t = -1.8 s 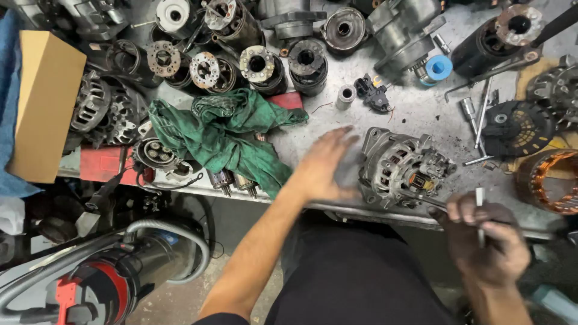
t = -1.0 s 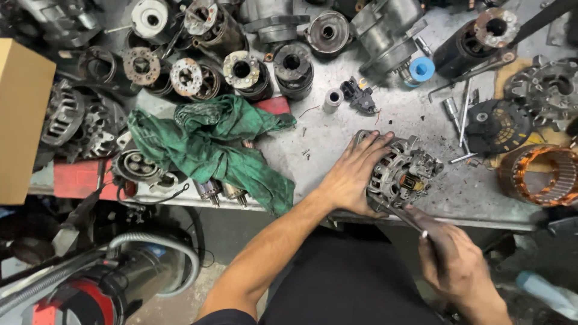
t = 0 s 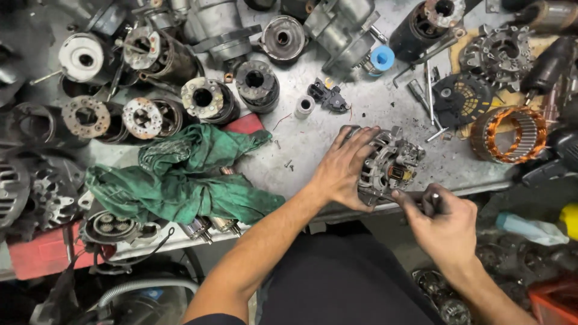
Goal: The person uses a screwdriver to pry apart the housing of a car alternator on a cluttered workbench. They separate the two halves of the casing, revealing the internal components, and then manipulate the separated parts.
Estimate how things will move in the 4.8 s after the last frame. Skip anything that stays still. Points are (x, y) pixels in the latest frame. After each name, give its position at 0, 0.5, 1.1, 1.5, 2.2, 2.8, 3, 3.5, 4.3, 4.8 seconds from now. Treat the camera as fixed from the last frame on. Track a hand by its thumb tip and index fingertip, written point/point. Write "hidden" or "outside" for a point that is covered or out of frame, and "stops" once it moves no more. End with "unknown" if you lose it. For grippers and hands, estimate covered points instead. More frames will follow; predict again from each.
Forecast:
silver alternator: (386, 166) (387, 162) (391, 163) (389, 166) (417, 163) stops
T-handle socket wrench: (411, 200) (410, 198) (416, 198) (419, 200) (416, 209) (423, 201) (418, 197) (421, 189) (418, 196) (417, 200)
left hand: (373, 207)/(375, 144) (374, 209)/(373, 149) (372, 202)/(378, 140) (371, 205)/(377, 141) (397, 206)/(402, 194) (405, 204)/(406, 186) (399, 203)/(405, 186) (411, 208)/(412, 184) (412, 199)/(403, 193) (393, 197)/(395, 199)
right hand: (399, 195)/(420, 212) (411, 190)/(428, 209) (398, 248)/(401, 210) (426, 210)/(435, 175) (461, 206)/(465, 189) (446, 215)/(432, 214) (466, 207)/(467, 203) (433, 210)/(426, 201) (477, 208)/(481, 181) (428, 205)/(432, 170)

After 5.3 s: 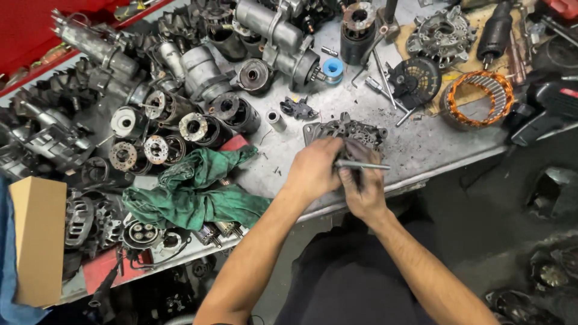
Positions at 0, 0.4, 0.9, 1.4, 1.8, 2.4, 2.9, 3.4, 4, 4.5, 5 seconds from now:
silver alternator: (345, 143) (345, 143) (345, 143) (345, 143) (345, 143) (345, 143) (341, 142) (337, 146) (337, 149) (338, 148) (333, 153)
T-handle socket wrench: (352, 164) (356, 174) (348, 157) (398, 182) (438, 211) (437, 173) (383, 111) (358, 111) (361, 128) (324, 111) (348, 120)
long steel bolt: hidden hidden hidden (311, 181) (319, 180) (282, 174) (281, 166) stops
left hand: (339, 173)/(340, 153) (333, 183)/(341, 162) (331, 173)/(332, 165) (326, 179)/(320, 174) (332, 176)/(329, 177) (292, 185)/(287, 181) (357, 176)/(319, 124) (332, 183)/(319, 129) (323, 181)/(322, 132) (334, 182)/(316, 133) (323, 149)/(309, 122)
right hand: (339, 169)/(343, 144) (334, 167)/(339, 142) (342, 163)/(342, 149) (400, 161)/(389, 163) (437, 194)/(427, 192) (458, 170)/(436, 150) (376, 93)/(374, 75) (355, 101)/(356, 112) (361, 129)/(364, 130) (341, 117)/(333, 99) (373, 126)/(360, 122)

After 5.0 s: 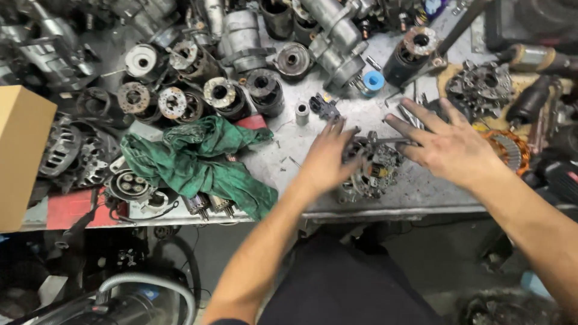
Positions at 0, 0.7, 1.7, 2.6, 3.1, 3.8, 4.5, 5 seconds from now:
T-handle socket wrench: (395, 140) (414, 149) (417, 136) (408, 133) (407, 139) (503, 180) (507, 253) (524, 243)
long steel bolt: hidden hidden hidden hidden hidden hidden (388, 143) (369, 146)
left hand: (361, 161)/(354, 129) (380, 151)/(390, 141) (383, 148)/(393, 128) (380, 150)/(391, 139) (384, 148)/(398, 125) (377, 153)/(373, 148) (376, 157)/(389, 139) (368, 155)/(374, 131)
right hand: (419, 154)/(406, 145) (402, 144)/(407, 121) (416, 137)/(420, 114) (412, 141)/(417, 116) (408, 146)/(410, 120) (533, 163)/(507, 158) (519, 232)/(505, 233) (533, 221)/(517, 223)

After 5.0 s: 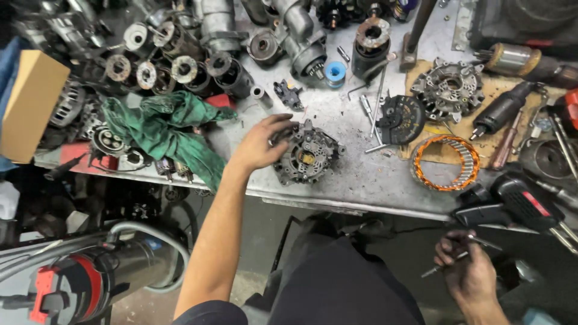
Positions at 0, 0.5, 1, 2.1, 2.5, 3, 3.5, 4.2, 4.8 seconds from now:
T-handle socket wrench: (454, 258) (427, 261) (382, 256) (371, 240) (356, 192) (352, 164) (356, 163) (353, 160) (367, 159)
long steel bolt: (282, 137) (275, 131) (281, 120) (286, 120) (247, 154) (253, 154) stops
left hand: (285, 146)/(296, 124) (280, 137)/(278, 134) (283, 120)/(286, 126) (287, 124)/(282, 121) (247, 164)/(244, 160) (286, 201)/(272, 140) (283, 198)/(277, 145) (286, 198)/(281, 145) (287, 196)/(282, 143)
right hand: (468, 237)/(452, 236) (441, 253)/(434, 242) (417, 271)/(385, 234) (393, 247)/(375, 228) (398, 195)/(375, 199) (384, 151)/(374, 159) (360, 156)/(364, 164) (353, 170)/(365, 167) (363, 157)/(369, 152)

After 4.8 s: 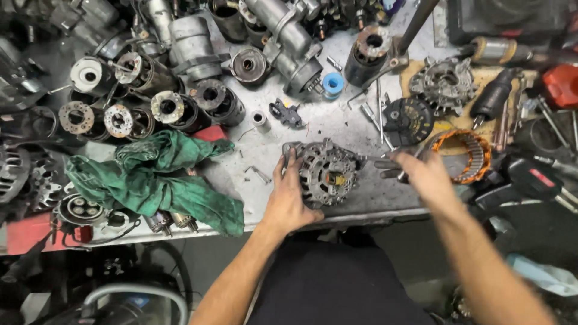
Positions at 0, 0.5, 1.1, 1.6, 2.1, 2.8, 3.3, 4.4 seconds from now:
left hand: (318, 217)/(299, 162) (333, 211)/(301, 154) (362, 167)/(366, 160) (364, 169)/(370, 162) (365, 158)/(375, 161) (374, 171)/(378, 157) (377, 179)/(378, 160) (381, 165)/(385, 156)
right hand: (388, 161)/(389, 154) (392, 177)/(383, 145) (394, 190)/(408, 145) (400, 178)/(412, 181) (425, 159)/(437, 151) (406, 162)/(416, 166) (424, 159)/(430, 153) (419, 168)/(406, 156)

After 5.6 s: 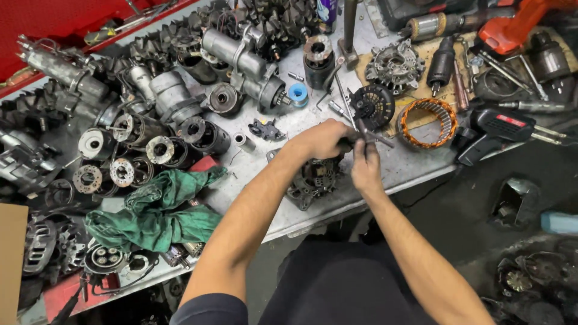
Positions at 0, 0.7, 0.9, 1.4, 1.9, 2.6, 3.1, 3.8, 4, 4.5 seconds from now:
T-handle socket wrench: (361, 137) (362, 145) (364, 137) (360, 133) (375, 140) (410, 179) (378, 190) (357, 192) (344, 194) (343, 198)
long steel bolt: hidden hidden hidden hidden hidden hidden (322, 132) (247, 187) (239, 187) (239, 187)
left hand: (343, 152)/(350, 147) (344, 148)/(351, 137) (343, 145)/(346, 136) (349, 145)/(353, 136) (331, 157)/(327, 145) (338, 147)/(336, 139) (328, 146)/(331, 137) (262, 199)/(260, 192) (272, 192)/(256, 172) (301, 218)/(273, 156)
right hand: (357, 137)/(355, 127) (355, 132)/(357, 116) (352, 133)/(356, 123) (348, 137)/(361, 116) (374, 121)/(372, 119) (430, 160)/(412, 160) (402, 175)/(381, 174) (389, 193)/(387, 194) (363, 203)/(360, 202) (352, 206)/(353, 189)

